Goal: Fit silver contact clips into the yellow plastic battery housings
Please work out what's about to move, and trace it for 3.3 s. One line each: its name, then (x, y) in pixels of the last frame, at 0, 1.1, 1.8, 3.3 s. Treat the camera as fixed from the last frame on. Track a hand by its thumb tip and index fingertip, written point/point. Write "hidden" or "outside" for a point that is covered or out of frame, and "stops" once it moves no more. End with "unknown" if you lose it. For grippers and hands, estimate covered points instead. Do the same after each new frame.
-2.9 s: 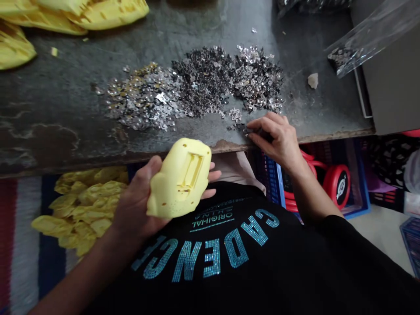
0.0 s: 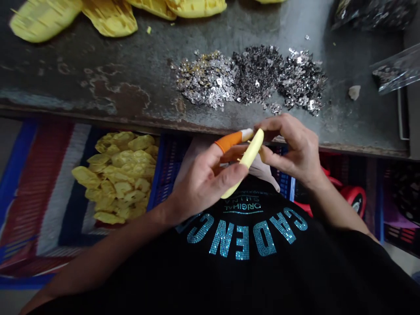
yellow plastic battery housing: (245, 161) (183, 132) (213, 144) (220, 145)
left hand: (249, 167)/(249, 135) (172, 155)/(183, 108) (184, 122)/(227, 131) (197, 120)/(238, 130)
right hand: (256, 147)/(254, 135) (265, 114)/(261, 113) (283, 116)/(277, 114) (263, 121)/(260, 123)

